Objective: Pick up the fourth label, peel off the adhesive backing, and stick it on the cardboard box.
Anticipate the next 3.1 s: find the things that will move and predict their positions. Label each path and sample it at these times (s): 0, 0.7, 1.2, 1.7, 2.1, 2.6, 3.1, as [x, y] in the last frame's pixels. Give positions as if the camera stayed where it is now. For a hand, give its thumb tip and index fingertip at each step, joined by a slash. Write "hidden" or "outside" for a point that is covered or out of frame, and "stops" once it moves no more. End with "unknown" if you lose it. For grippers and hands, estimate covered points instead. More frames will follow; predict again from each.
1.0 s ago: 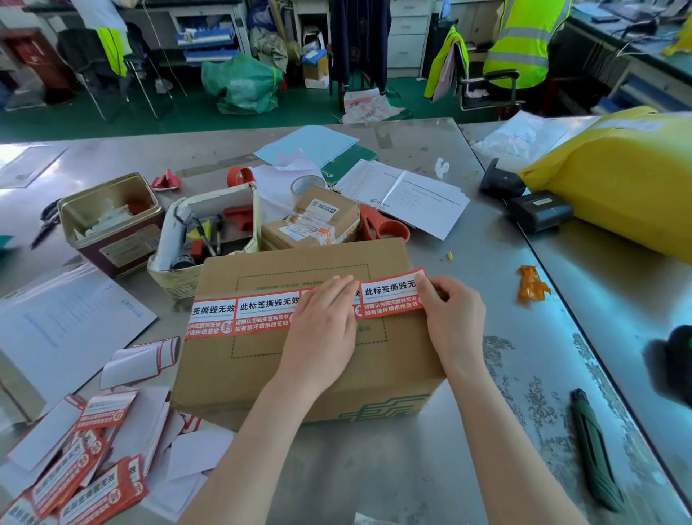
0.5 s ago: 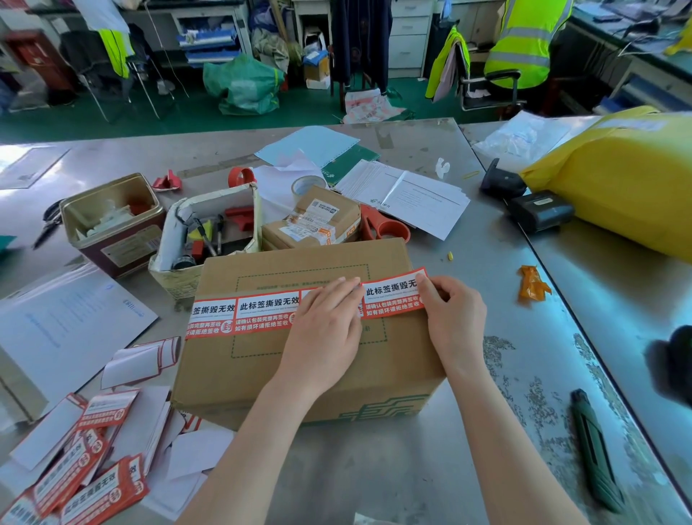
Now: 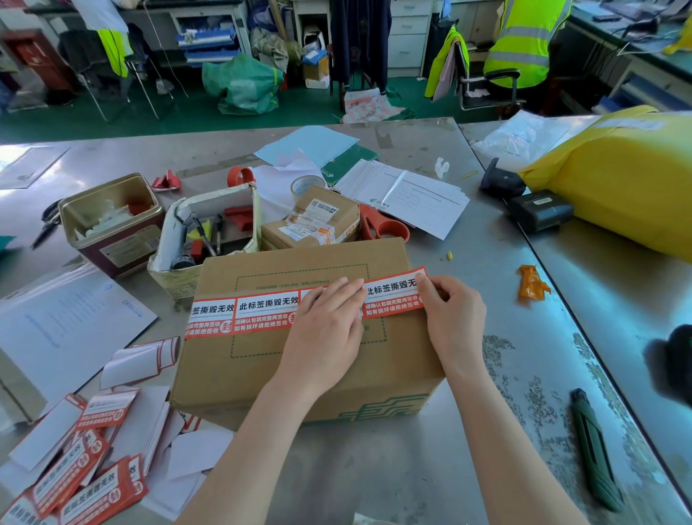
red and white adhesive label: [393, 294] [397, 292] [408, 292] [408, 289] [394, 295] stops
left hand: [356, 311]/[365, 287] [382, 326]/[394, 303] [402, 324]/[409, 294] [405, 315]/[419, 299] [358, 282]/[368, 276] [369, 287]/[373, 275] [373, 290]/[376, 274]
right hand: [424, 272]/[416, 292] [426, 271]/[417, 287] [449, 277]/[435, 296] [424, 263]/[421, 294] [423, 269]/[419, 291] [419, 287]/[412, 312] [423, 280]/[411, 303]

